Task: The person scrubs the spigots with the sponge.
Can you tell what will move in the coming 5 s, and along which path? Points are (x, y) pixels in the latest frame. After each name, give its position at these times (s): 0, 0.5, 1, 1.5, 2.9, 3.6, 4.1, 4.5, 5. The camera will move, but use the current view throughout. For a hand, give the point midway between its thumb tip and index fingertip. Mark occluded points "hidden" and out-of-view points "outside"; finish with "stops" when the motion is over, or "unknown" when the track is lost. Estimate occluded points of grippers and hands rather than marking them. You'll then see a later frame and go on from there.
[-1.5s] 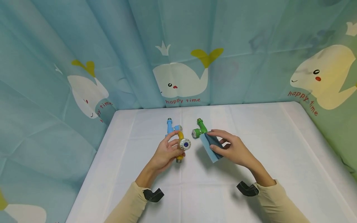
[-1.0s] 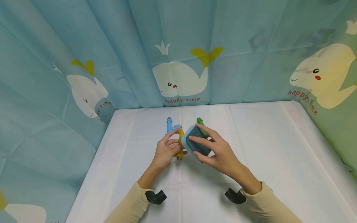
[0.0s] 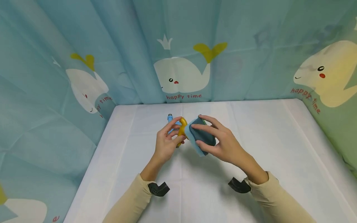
yellow spigot: (182, 131) (181, 132) (180, 133) (182, 133) (182, 138) (185, 142) (185, 140) (190, 141) (213, 129)
blue sponge: (200, 136) (203, 129) (194, 128) (201, 126) (198, 130) (197, 129) (198, 145) (206, 144) (249, 144)
left hand: (183, 128) (180, 125) (180, 124) (181, 127) (182, 134) (183, 132) (185, 138) (190, 139) (213, 127)
right hand: (198, 134) (197, 130) (192, 132) (197, 128) (191, 131) (190, 132) (197, 137) (204, 139) (248, 139)

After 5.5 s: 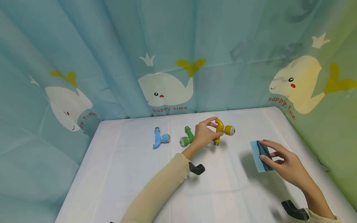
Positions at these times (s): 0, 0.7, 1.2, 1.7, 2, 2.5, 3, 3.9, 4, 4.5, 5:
green spigot: (189, 137) (189, 137) (189, 137) (189, 137) (191, 139) (191, 137) (187, 144) (185, 150) (185, 148) (187, 149) (181, 149)
blue sponge: (261, 155) (262, 158) (259, 158) (256, 159) (255, 161) (254, 163) (250, 163) (238, 162) (236, 160) (204, 151) (205, 149)
left hand: (220, 126) (226, 127) (220, 126) (195, 134) (196, 136) (194, 133) (191, 133) (187, 138) (187, 137) (192, 143) (189, 143)
right hand: (261, 151) (262, 154) (259, 153) (256, 153) (255, 156) (254, 157) (250, 157) (236, 155) (233, 154) (201, 149) (200, 148)

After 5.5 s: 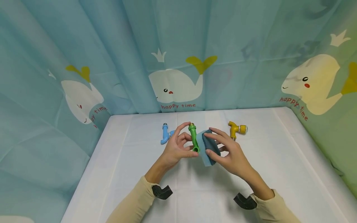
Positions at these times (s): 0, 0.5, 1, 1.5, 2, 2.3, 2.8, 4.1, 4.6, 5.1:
green spigot: (195, 139) (195, 140) (196, 146) (197, 148) (196, 148) (195, 148) (191, 137) (190, 140) (188, 137) (191, 144)
blue sponge: (208, 147) (208, 147) (207, 142) (207, 141) (208, 139) (207, 144) (203, 147) (206, 145) (200, 147) (204, 141)
left hand: (195, 137) (195, 139) (197, 144) (197, 147) (196, 147) (195, 146) (190, 138) (189, 139) (188, 138) (191, 142)
right hand: (207, 144) (204, 146) (205, 142) (205, 139) (206, 136) (203, 142) (201, 148) (203, 142) (200, 144) (198, 143)

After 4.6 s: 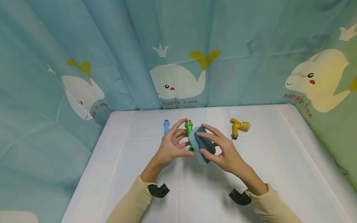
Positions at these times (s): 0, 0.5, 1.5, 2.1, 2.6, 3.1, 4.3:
green spigot: (190, 135) (192, 141) (189, 134) (188, 136) (190, 142) (193, 144) (199, 158)
blue sponge: (202, 144) (206, 139) (202, 146) (203, 147) (207, 141) (208, 134) (216, 143)
left hand: (190, 135) (193, 139) (192, 140) (191, 139) (192, 141) (193, 143) (199, 161)
right hand: (202, 142) (200, 141) (198, 149) (198, 149) (200, 145) (205, 133) (210, 137)

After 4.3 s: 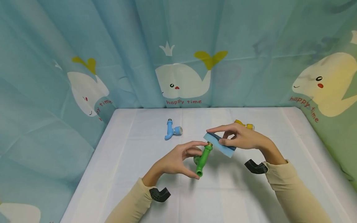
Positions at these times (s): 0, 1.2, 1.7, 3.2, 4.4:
green spigot: (203, 159) (188, 131) (188, 132) (187, 132) (184, 141)
blue sponge: (220, 144) (205, 139) (205, 140) (209, 137) (218, 143)
left hand: (202, 162) (187, 131) (186, 132) (183, 129) (183, 136)
right hand: (214, 138) (200, 139) (200, 135) (206, 136) (216, 140)

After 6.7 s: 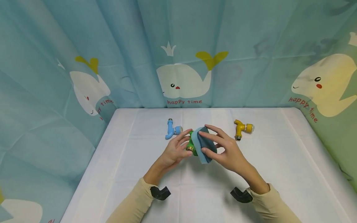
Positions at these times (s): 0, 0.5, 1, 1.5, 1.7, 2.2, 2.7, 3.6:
green spigot: (191, 145) (193, 148) (193, 155) (194, 146) (194, 147) (190, 142) (187, 135) (190, 142)
blue sponge: (203, 145) (207, 141) (202, 144) (210, 143) (206, 147) (205, 144) (201, 144) (206, 143)
left hand: (192, 139) (195, 145) (195, 147) (194, 147) (195, 147) (191, 142) (188, 136) (189, 144)
right hand: (202, 143) (201, 144) (200, 150) (203, 143) (202, 142) (200, 141) (197, 142) (200, 138)

